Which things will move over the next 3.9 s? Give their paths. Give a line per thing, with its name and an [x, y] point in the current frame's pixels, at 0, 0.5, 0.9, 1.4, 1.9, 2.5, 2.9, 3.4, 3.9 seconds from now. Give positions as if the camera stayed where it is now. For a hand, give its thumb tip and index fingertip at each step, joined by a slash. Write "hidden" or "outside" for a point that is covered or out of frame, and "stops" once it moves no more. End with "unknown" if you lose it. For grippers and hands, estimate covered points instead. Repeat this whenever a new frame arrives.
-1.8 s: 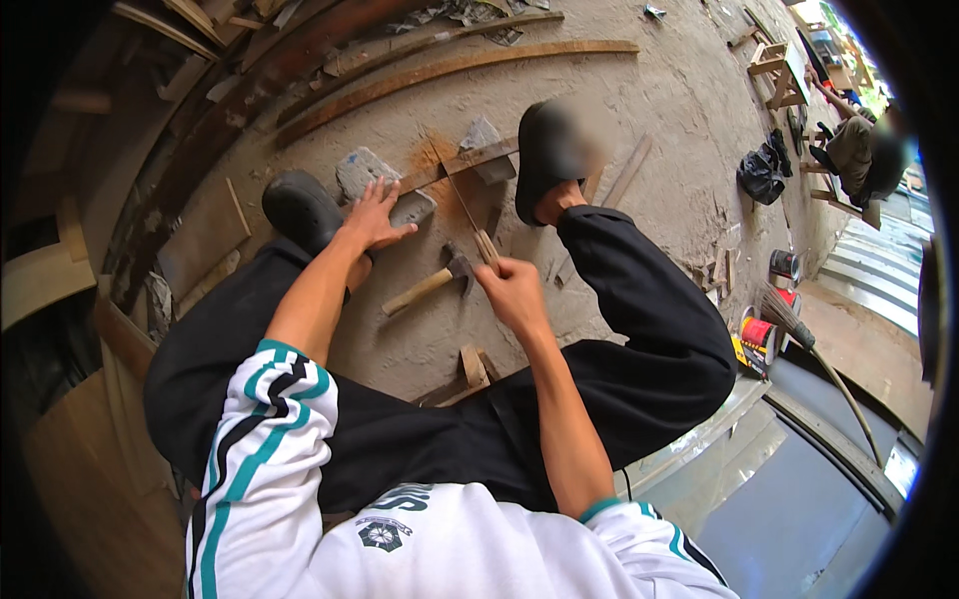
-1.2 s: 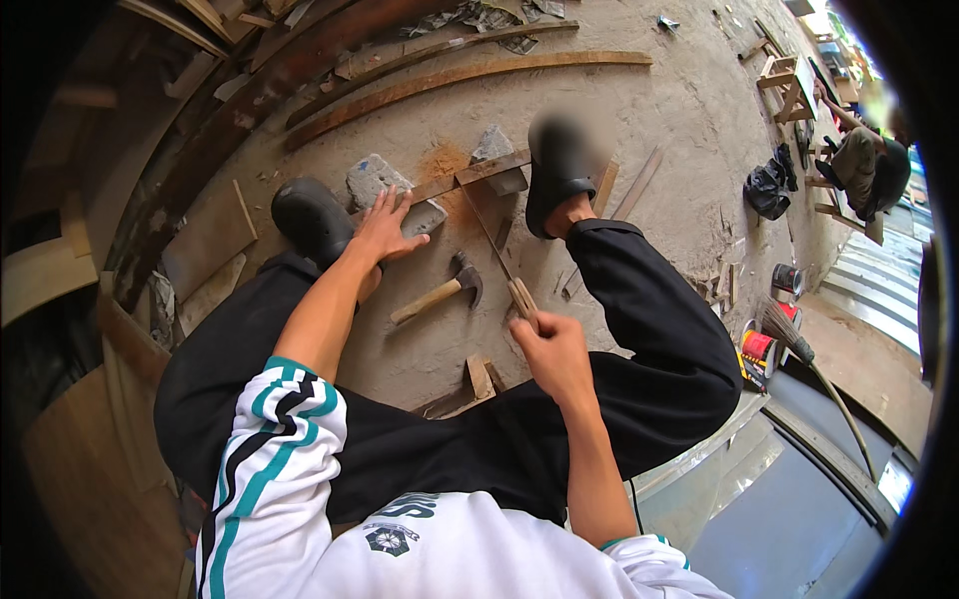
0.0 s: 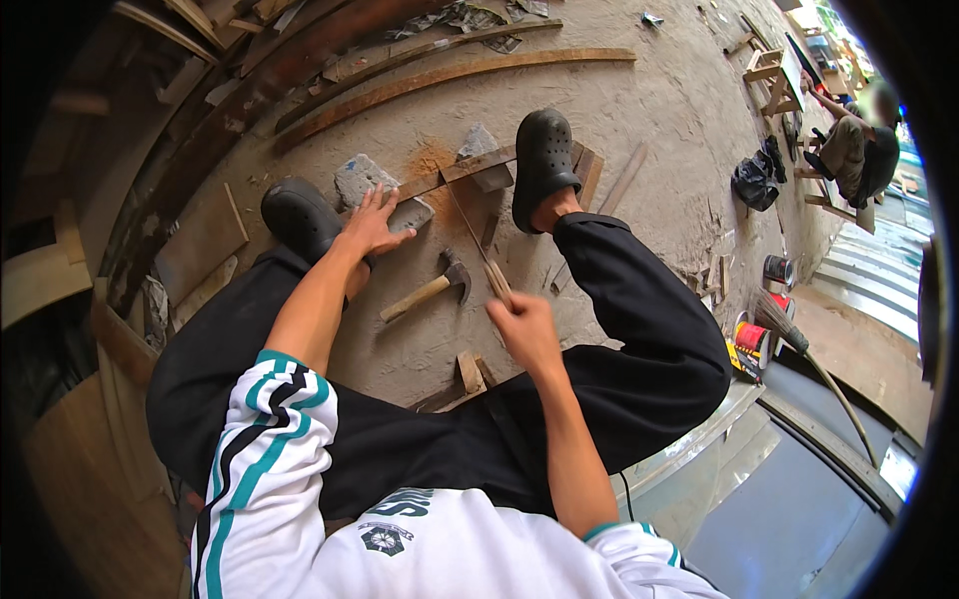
hand saw with wooden handle: [482, 252] [491, 267] [492, 271] [493, 264] [482, 240] [465, 212] [467, 221] [469, 230] [485, 258]
right hand: [492, 303]/[509, 324] [500, 314]/[515, 336] [501, 313]/[516, 334] [499, 313]/[514, 330] [494, 290]/[505, 309] [475, 264]/[490, 283] [474, 271]/[491, 293] [483, 286]/[498, 306] [493, 307]/[509, 326]

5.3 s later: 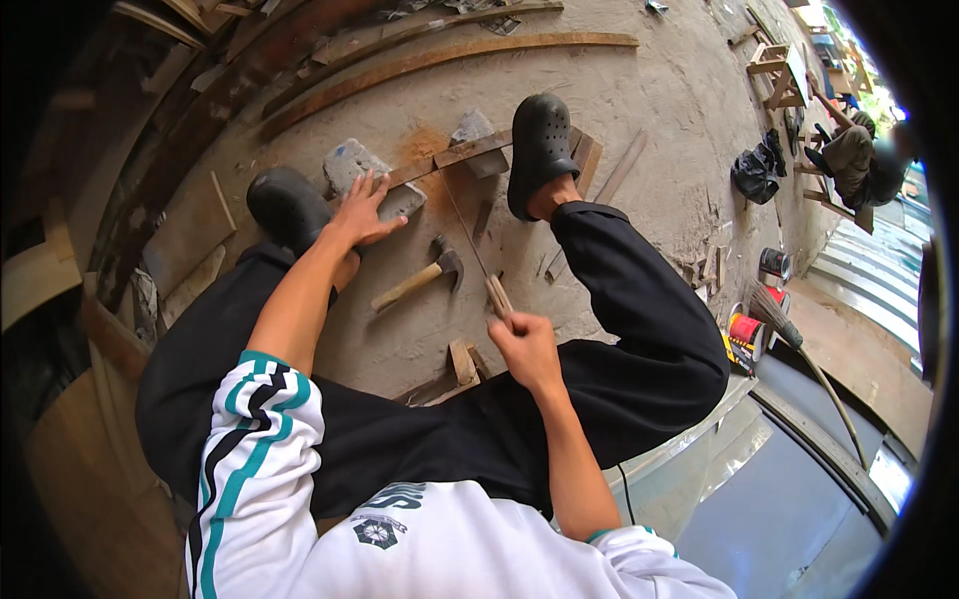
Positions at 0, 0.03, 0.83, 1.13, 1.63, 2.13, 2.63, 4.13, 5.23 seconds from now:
hand saw with wooden handle: [482, 267] [477, 241] [486, 265] [463, 223] [470, 233] [474, 246] [485, 260] [487, 264] [464, 214]
right hand: [486, 303]/[503, 322] [483, 294]/[499, 313] [500, 316]/[513, 338] [474, 274]/[490, 292] [483, 285]/[500, 303] [485, 304]/[499, 323] [498, 322]/[518, 343] [492, 318]/[509, 336] [463, 261]/[482, 228]

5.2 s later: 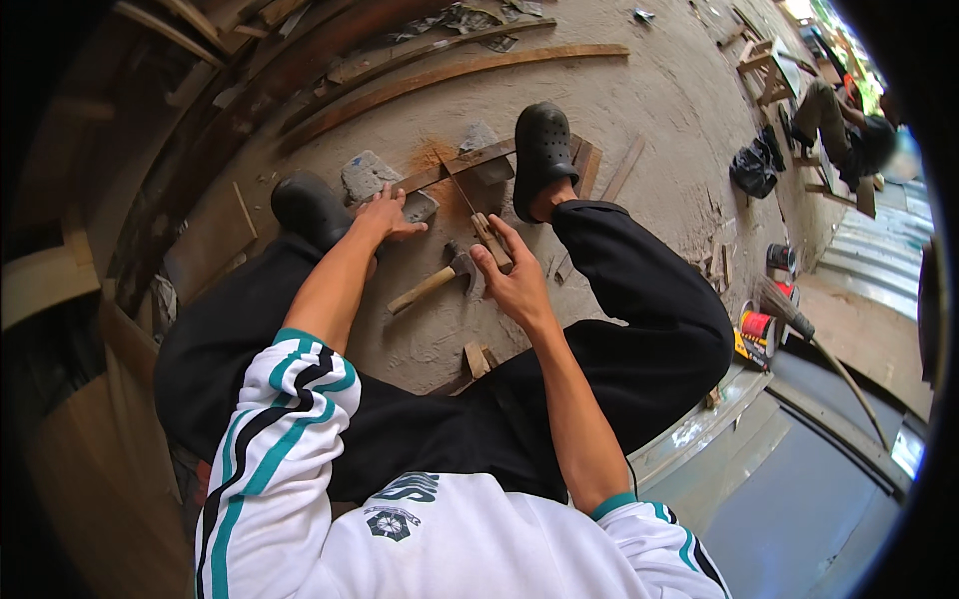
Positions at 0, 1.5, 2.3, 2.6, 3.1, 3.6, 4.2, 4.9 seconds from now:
hand saw with wooden handle: [470, 210] [472, 211] [466, 201] [470, 205] [470, 203] [479, 233] [472, 215] [493, 254]
right hand: [470, 252]/[488, 224] [493, 258]/[487, 222] [486, 246]/[478, 214] [488, 257]/[483, 220] [490, 249]/[484, 216] [502, 293]/[496, 248] [489, 265]/[487, 226] [509, 306]/[503, 262]

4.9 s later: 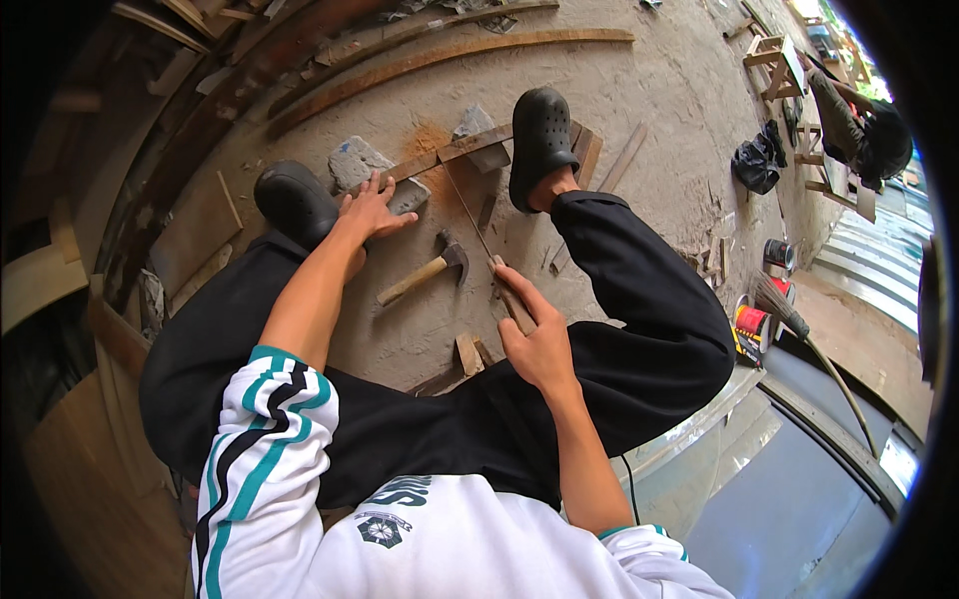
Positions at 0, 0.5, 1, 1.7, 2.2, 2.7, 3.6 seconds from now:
hand saw with wooden handle: [489, 252] [487, 243] [472, 208] [488, 252] [488, 248] [485, 230] [471, 216]
right hand: [505, 307]/[499, 260] [504, 302]/[498, 256] [489, 258]/[485, 218] [508, 315]/[501, 269] [510, 311]/[504, 267] [502, 291]/[495, 247] [480, 267]/[476, 225]

